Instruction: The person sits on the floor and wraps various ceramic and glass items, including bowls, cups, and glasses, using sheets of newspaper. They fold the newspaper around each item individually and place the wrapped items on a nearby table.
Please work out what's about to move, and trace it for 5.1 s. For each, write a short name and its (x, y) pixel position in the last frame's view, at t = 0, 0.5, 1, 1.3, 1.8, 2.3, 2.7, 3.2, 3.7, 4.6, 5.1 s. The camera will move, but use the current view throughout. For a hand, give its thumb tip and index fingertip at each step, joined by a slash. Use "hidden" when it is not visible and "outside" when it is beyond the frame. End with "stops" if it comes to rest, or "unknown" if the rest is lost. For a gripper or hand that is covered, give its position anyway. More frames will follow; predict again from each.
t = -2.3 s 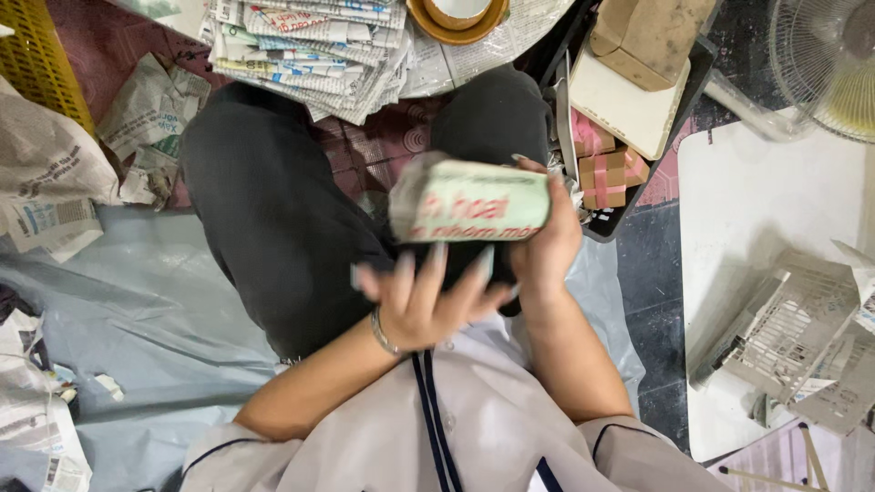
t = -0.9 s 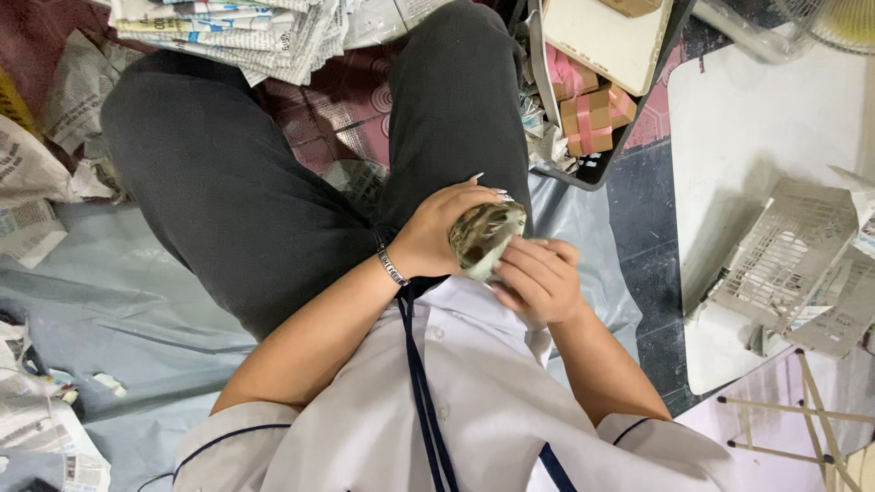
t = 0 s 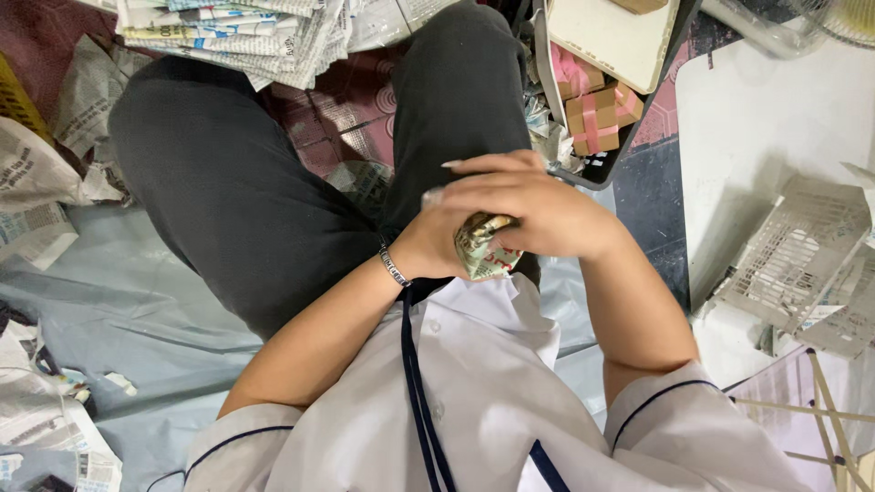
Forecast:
cup wrapped in green newspaper: (488, 245) (484, 241) (489, 233) (489, 231) (489, 229) (494, 232) (488, 222) (495, 228) (478, 235) (446, 216) (457, 223)
left hand: (497, 276)/(503, 217) (501, 263)/(497, 207) (493, 263)/(501, 197) (495, 265)/(502, 193) (497, 257)/(500, 192) (498, 264)/(503, 198) (493, 238)/(494, 190) (497, 266)/(502, 194) (486, 249)/(490, 189) (442, 234)/(426, 135) (436, 262)/(426, 116)
right hand: (497, 249)/(453, 209) (512, 296)/(486, 246) (488, 245)/(506, 241) (480, 275)/(499, 246) (470, 267)/(480, 237) (472, 291)/(495, 256) (444, 257)/(472, 237) (489, 249)/(519, 162) (454, 258)/(467, 189) (511, 208)/(463, 151) (513, 235)/(470, 164)

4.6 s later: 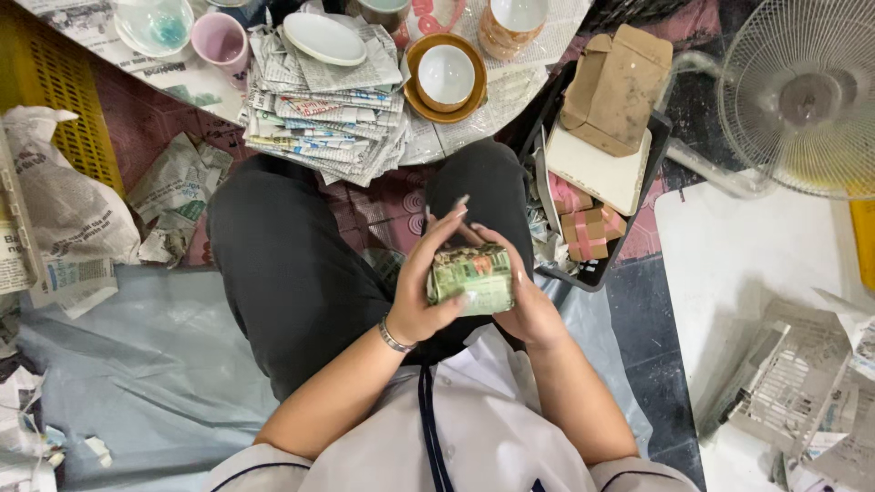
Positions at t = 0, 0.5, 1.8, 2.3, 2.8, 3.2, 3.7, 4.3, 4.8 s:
cup wrapped in green newspaper: (470, 280) (477, 287) outside outside outside outside outside outside outside
left hand: (466, 294)/(458, 219) (463, 314)/(459, 205) (471, 242)/(478, 227) (480, 250)/(490, 249) (480, 255)/(494, 255) (472, 256)/(489, 259) (448, 248)/(479, 249) (468, 248)/(470, 234) (324, 132)/(315, 113)
right hand: (521, 278)/(482, 234) (521, 303)/(486, 245) outside outside outside outside outside outside (376, 124)/(371, 85)

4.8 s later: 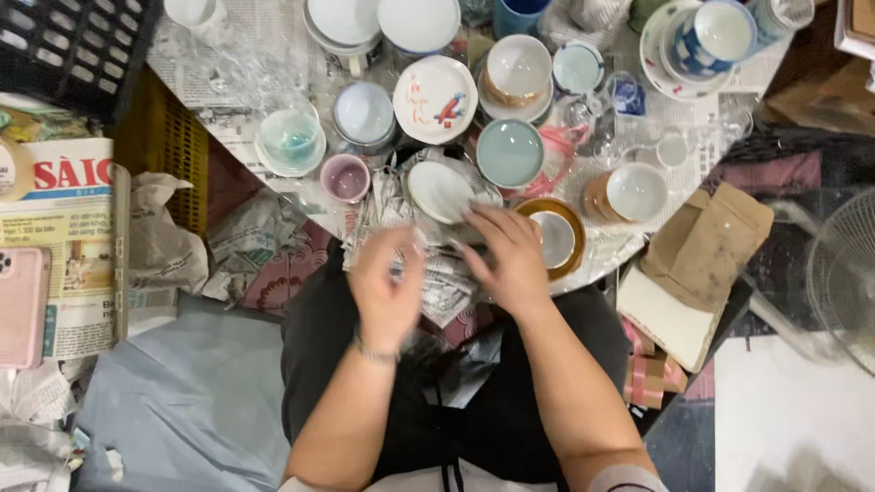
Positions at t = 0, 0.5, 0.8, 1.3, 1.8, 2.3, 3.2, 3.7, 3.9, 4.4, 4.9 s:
small white oval dish: (440, 191) (443, 181) (486, 181) (460, 189) (439, 196) stops
newspaper sheet with blue headlines: (446, 232) (435, 220) (424, 204) (382, 205) (452, 371) (491, 410) (488, 406) (501, 432) (527, 466) (517, 452) (527, 404)
left hand: (419, 254)/(415, 236) (433, 240)/(427, 220) (374, 216)/(376, 213) (335, 249)/(349, 266) (451, 404)/(439, 366) (444, 411)/(441, 409) (422, 407)/(417, 408) (459, 445)/(476, 440) (483, 444)/(491, 432) (556, 432)/(555, 436) (544, 450)/(559, 411)
right hand: (467, 249)/(472, 215) (454, 214)/(452, 195) (496, 220)/(496, 204) (446, 259)/(452, 225) (473, 399)/(472, 379) (534, 415)/(545, 398) (550, 478)/outside outside/(561, 487) outside outside/(577, 475) (613, 441)/(605, 409)

